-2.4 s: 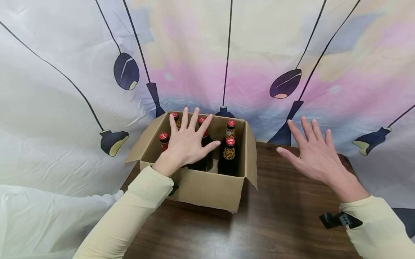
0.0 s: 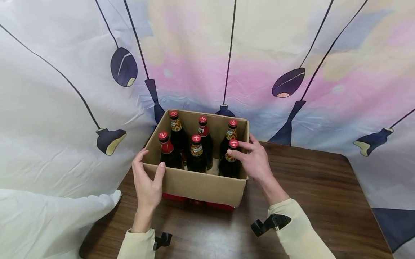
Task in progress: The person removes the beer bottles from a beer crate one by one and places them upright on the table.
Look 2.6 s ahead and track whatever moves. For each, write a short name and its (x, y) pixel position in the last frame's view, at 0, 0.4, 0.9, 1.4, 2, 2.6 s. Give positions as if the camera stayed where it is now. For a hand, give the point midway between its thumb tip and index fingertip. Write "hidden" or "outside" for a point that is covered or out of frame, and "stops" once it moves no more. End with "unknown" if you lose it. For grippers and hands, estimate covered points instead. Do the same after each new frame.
green beer bottle with yellow neck label: (230, 163) (230, 162) (230, 157) (233, 153) (238, 136) (273, 101)
right hand: (228, 147) (229, 145) (227, 136) (230, 126) (242, 92) (283, 43)

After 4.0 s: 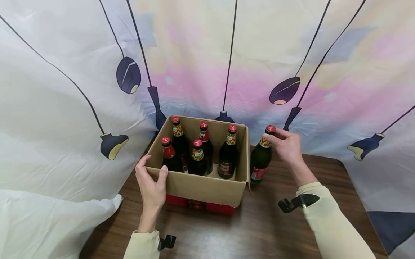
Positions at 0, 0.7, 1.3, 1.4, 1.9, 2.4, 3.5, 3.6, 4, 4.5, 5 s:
green beer bottle with yellow neck label: (261, 157) (256, 159) (253, 155) stops
green beer bottle with yellow neck label: (198, 162) (198, 162) (198, 162) (198, 162) (198, 162) (198, 162) (198, 163) (197, 163) (196, 162) (198, 160) (208, 155)
right hand: (262, 131) (256, 137) (251, 136) (251, 135) (252, 135) (247, 126) (193, 146) (191, 147) (187, 148) (189, 142) (201, 131)

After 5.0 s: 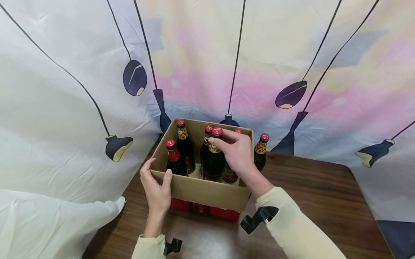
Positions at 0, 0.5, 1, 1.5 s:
green beer bottle with yellow neck label: (213, 158) (227, 154) (237, 144) (256, 120)
right hand: (207, 135) (222, 124) (234, 106) (262, 71)

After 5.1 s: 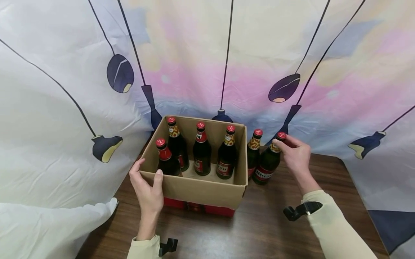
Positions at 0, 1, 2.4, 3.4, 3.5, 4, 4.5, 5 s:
green beer bottle with yellow neck label: (269, 160) (256, 168) stops
green beer bottle with red neck label: (168, 162) (168, 162) (168, 162) (165, 162) (166, 162) (170, 157) (192, 155) (206, 152)
right hand: (273, 137) (279, 124) (160, 143) (152, 146) (152, 144) (158, 137) (180, 130) (198, 124)

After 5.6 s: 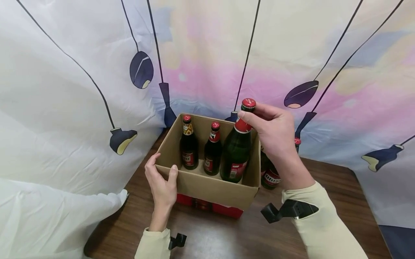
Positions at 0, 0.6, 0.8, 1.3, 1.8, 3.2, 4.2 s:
green beer bottle with red neck label: (237, 145) (257, 127) (269, 119) (300, 127) (305, 157) (302, 175) (301, 171)
right hand: (237, 106) (267, 75) (283, 64) (321, 75) (323, 122) (315, 150) (313, 147)

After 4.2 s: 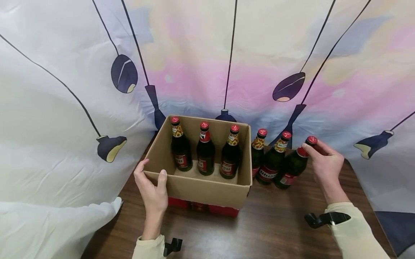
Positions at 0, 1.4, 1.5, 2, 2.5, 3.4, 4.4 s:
green beer bottle with yellow neck label: (231, 153) (231, 153) (231, 153) (227, 155) (225, 155) (220, 156) (227, 151)
right hand: (305, 140) (237, 126) (234, 126) (227, 127) (220, 133) (217, 130) (227, 118)

